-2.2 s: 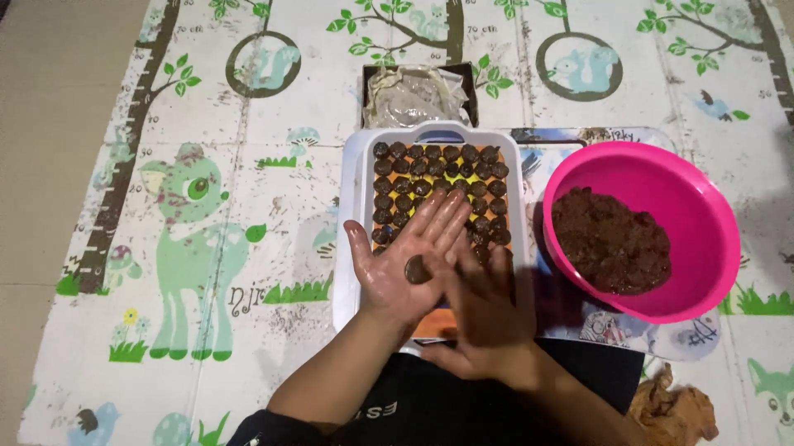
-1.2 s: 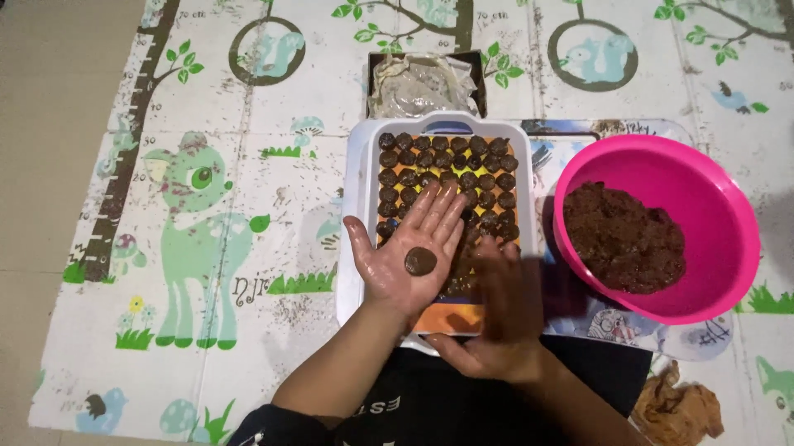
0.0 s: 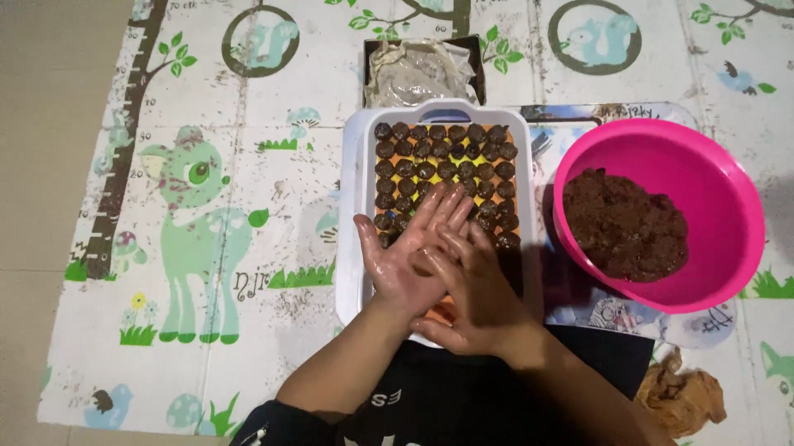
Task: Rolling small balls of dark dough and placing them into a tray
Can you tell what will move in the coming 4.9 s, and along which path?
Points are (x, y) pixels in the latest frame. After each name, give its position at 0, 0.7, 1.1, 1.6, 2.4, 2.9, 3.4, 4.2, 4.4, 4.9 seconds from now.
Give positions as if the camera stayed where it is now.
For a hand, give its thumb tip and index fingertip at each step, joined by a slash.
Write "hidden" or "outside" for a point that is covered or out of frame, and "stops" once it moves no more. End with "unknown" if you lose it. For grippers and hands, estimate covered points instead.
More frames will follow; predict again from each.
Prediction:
flattened dark dough piece: (422, 261) (426, 260) (421, 255) (423, 255) hidden hidden hidden hidden (463, 273) (417, 272)
left hand: (350, 222)/(442, 185) (352, 210)/(443, 182) (346, 207)/(439, 175) (344, 207)/(436, 172) (366, 207)/(453, 186) (365, 214)/(449, 190) (501, 319)/(483, 219) (431, 317)/(469, 217) (380, 250)/(429, 196) (347, 217)/(437, 186)
right hand: (406, 332)/(422, 251) (428, 322)/(437, 250) (424, 321)/(453, 251) (409, 347)/(427, 263) (415, 348)/(420, 258) (401, 359)/(412, 264) (494, 280)/(426, 268) (450, 291)/(451, 285) (471, 275)/(483, 267) (437, 362)/(447, 283)

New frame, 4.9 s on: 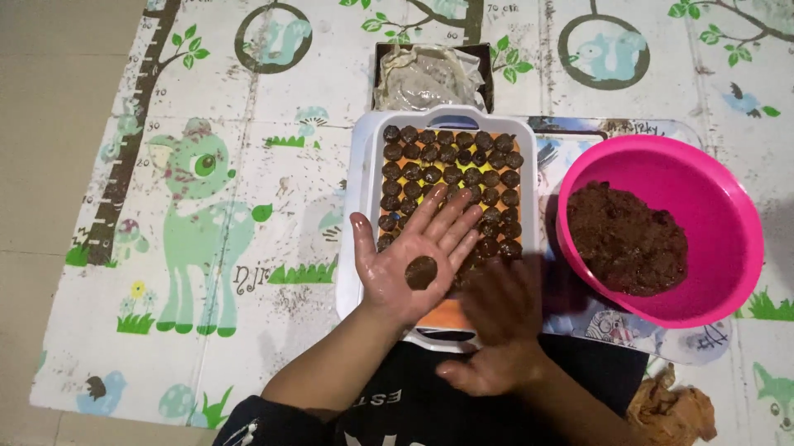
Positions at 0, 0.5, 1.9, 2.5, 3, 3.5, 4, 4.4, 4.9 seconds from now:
left hand: (354, 212)/(445, 187) (355, 212)/(447, 185) (364, 207)/(452, 178) (359, 208)/(445, 176) (360, 208)/(445, 179) (354, 205)/(440, 174) (351, 207)/(438, 172) (358, 209)/(443, 175) (360, 209)/(444, 178)
right hand: (437, 361)/(451, 284) (430, 348)/(451, 270) (429, 342)/(450, 258) (427, 342)/(453, 259) (415, 338)/(434, 262) (421, 341)/(441, 269) (421, 337)/(451, 256) (424, 339)/(434, 257) (420, 353)/(420, 270)

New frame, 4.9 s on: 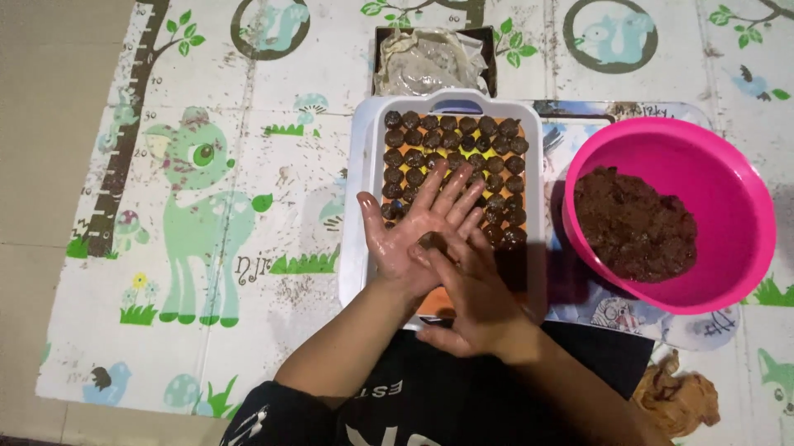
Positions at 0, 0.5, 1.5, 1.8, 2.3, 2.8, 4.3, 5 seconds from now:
flattened dark dough piece: (431, 247) (427, 247) (430, 244) (427, 249) (437, 252) (439, 254) (398, 269) (393, 269)
left hand: (360, 194)/(445, 161) (354, 193)/(442, 160) (357, 196)/(443, 164) (357, 198)/(434, 164) (391, 199)/(425, 162) (404, 204)/(421, 162) (336, 218)/(339, 187) (340, 219)/(344, 192)
right hand: (422, 338)/(421, 255) (424, 314)/(447, 234) (415, 312)/(419, 243) (436, 271)/(422, 217) (442, 269)/(439, 238) (443, 269)/(443, 247) (410, 293)/(407, 286) (400, 292)/(397, 287)

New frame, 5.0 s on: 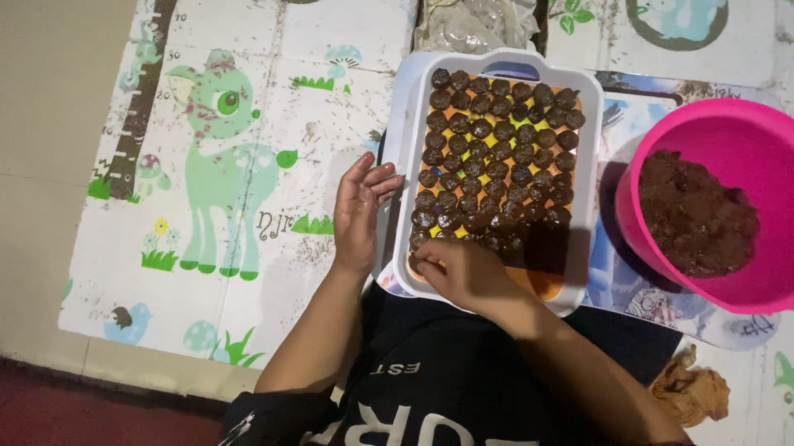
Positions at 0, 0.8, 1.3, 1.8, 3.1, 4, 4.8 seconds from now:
left hand: (365, 188)/(368, 155) (365, 185)/(368, 151) (382, 186)/(384, 146) (383, 184)/(385, 146) (382, 185)/(387, 150) (388, 181)/(396, 145) (400, 183)/(407, 145)
right hand: (423, 269)/(419, 263) (548, 269)/(556, 254) (552, 256)/(557, 246) (566, 289)/(575, 263) (654, 230)/(671, 199) (693, 233)/(691, 224) (733, 242)/(730, 211)

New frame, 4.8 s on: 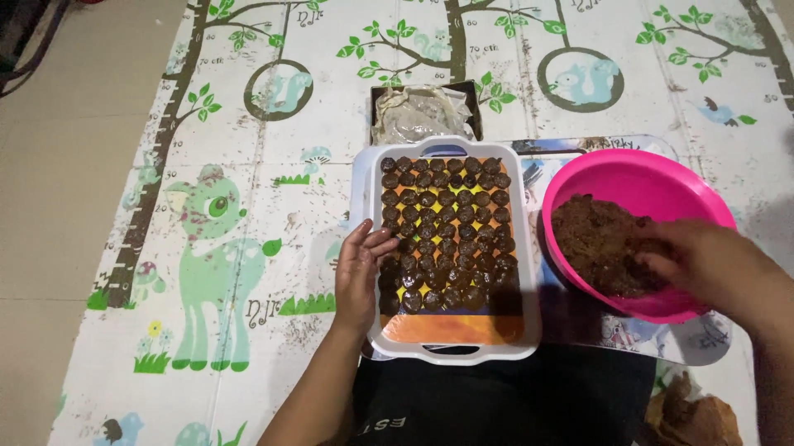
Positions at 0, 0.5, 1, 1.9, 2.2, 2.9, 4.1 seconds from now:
left hand: (366, 250)/(372, 221) (395, 236)/(443, 218) (426, 249)/(474, 235) (406, 225)/(467, 214) (404, 221)/(461, 215) (419, 236)/(459, 221) (409, 233)/(455, 217)
right hand: (648, 264)/(640, 240) (433, 326)/(428, 267) (429, 320)/(439, 224) (430, 326)/(426, 247) (435, 344)/(426, 270) (447, 285)/(444, 220) (432, 287)/(421, 234)

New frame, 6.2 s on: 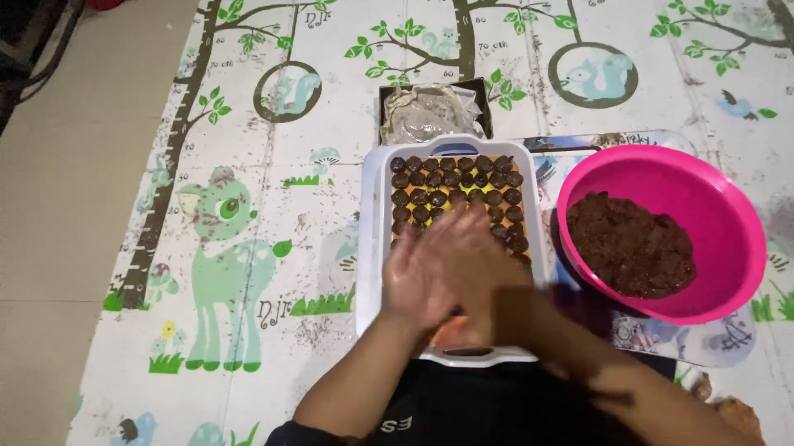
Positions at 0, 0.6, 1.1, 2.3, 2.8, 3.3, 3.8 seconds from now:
small dark dough ball: hidden hidden (442, 263) (440, 271) (438, 276) stops
left hand: (418, 225)/(476, 213) (451, 237)/(476, 214) (426, 224)/(480, 216) (416, 232)/(474, 223) (406, 235)/(469, 226) (399, 235)/(465, 224) (404, 240)/(471, 228)
right hand: (434, 355)/(421, 262) (429, 329)/(445, 218) (431, 348)/(445, 246) (445, 352)/(454, 277) (442, 350)/(458, 275) (442, 359)/(459, 277) (437, 358)/(446, 279)

